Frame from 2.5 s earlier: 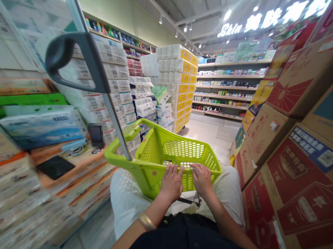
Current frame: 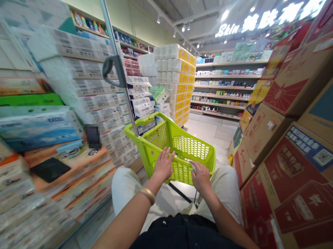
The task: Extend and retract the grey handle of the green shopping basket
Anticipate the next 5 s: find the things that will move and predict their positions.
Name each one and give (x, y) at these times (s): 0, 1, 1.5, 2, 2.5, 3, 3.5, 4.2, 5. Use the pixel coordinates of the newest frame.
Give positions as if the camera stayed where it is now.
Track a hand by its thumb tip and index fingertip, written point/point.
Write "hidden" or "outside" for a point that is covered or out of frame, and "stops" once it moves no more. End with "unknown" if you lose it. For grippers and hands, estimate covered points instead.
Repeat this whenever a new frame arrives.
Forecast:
small white wipe: (194, 167) (182, 177) (187, 173) (188, 173) (187, 174) (188, 173) (188, 174) (179, 182) (184, 178)
left hand: (171, 168)/(174, 152) (178, 179)/(176, 164) (177, 181)/(177, 171) (175, 185)/(174, 178) (170, 187)/(171, 182) (168, 189)/(170, 186) stops
right hand: (194, 171)/(189, 162) (186, 181)/(177, 173) (191, 177)/(184, 169) (191, 176)/(184, 171) (190, 177)/(182, 171) (190, 176)/(184, 169) (190, 176)/(184, 170) (182, 183)/(173, 179) (186, 180)/(179, 174)

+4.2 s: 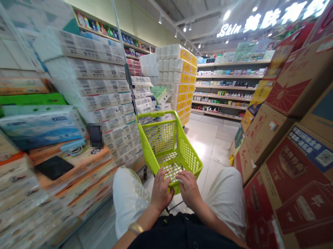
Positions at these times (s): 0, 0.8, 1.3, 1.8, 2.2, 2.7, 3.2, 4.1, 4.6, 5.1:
right hand: (183, 182)/(175, 178) (187, 179)/(180, 174) (187, 179)/(179, 174) (186, 181)/(179, 175) (180, 186)/(171, 181) (180, 187)/(172, 181) (182, 186)/(175, 182) (179, 188)/(171, 184) (183, 185)/(175, 181) (181, 185)/(174, 181)

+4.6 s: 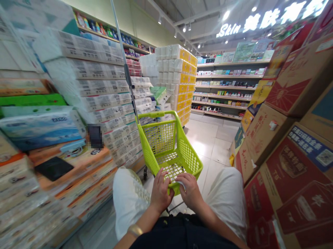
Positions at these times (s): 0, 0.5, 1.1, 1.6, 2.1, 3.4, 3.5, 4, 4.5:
small white wipe: (181, 184) (180, 184) (182, 182) (182, 182) (183, 182) (179, 184) (186, 179) stops
right hand: (183, 185)/(175, 181) (181, 185)/(174, 181) (183, 184)/(176, 179) (182, 184)/(176, 180) (183, 183)/(178, 178) (181, 185)/(173, 182) (187, 180)/(180, 176) stops

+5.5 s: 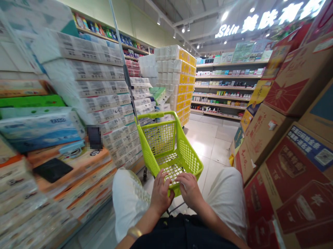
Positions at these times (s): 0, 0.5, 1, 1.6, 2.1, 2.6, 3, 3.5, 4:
small white wipe: (181, 184) (179, 186) (180, 185) (182, 182) (182, 183) (185, 179) (187, 178) (186, 179) (184, 180)
right hand: (180, 186)/(172, 184) (180, 187)/(172, 184) (181, 185)/(173, 183) (184, 183)/(177, 180) (184, 186)/(175, 181) (188, 182)/(181, 176) (189, 181)/(183, 175) (189, 181)/(181, 175) (186, 182)/(178, 178)

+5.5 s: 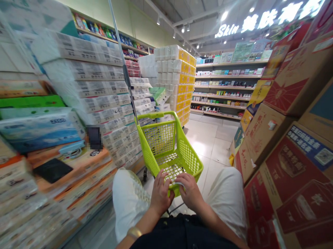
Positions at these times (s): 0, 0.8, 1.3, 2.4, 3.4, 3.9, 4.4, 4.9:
small white wipe: (180, 184) (190, 177) (189, 177) (195, 172) (180, 184) (180, 185) (186, 180) (188, 177)
right hand: (183, 186)/(174, 182) (190, 177)/(185, 174) (190, 178)/(184, 175) (197, 174)/(191, 169) (182, 184)/(175, 182) (181, 185)/(174, 182) (186, 180)/(180, 177) (188, 178)/(183, 175)

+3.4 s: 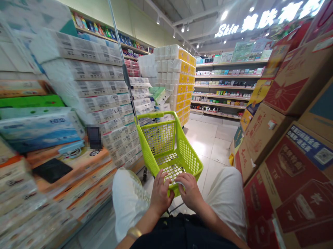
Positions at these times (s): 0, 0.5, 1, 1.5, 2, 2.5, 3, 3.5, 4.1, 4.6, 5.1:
green shopping cart: (169, 151) (169, 151) (168, 150) (168, 151) (169, 150) (175, 149) (177, 150) (180, 152) (178, 154) (175, 152) (174, 151)
small white wipe: (180, 184) (180, 185) (186, 179) (188, 177) (181, 178) (182, 177) (177, 183) (184, 178) (184, 179) (178, 181) (179, 178)
left hand: (168, 189)/(172, 184) (169, 189)/(172, 183) (168, 190)/(172, 184) (167, 190)/(171, 185) (160, 184)/(164, 180) (155, 179)/(163, 173) (164, 185)/(171, 173) (174, 192)/(177, 184) (172, 194)/(173, 190) (168, 192)/(172, 181) (168, 191)/(171, 182)
right hand: (181, 184)/(174, 182) (180, 185)/(174, 182) (186, 180)/(180, 177) (188, 177)/(183, 174) (182, 179)/(177, 175) (184, 180)/(177, 174) (180, 186)/(171, 179) (187, 180)/(179, 175) (185, 181)/(179, 176) (181, 183)/(173, 179) (182, 181)/(174, 176)

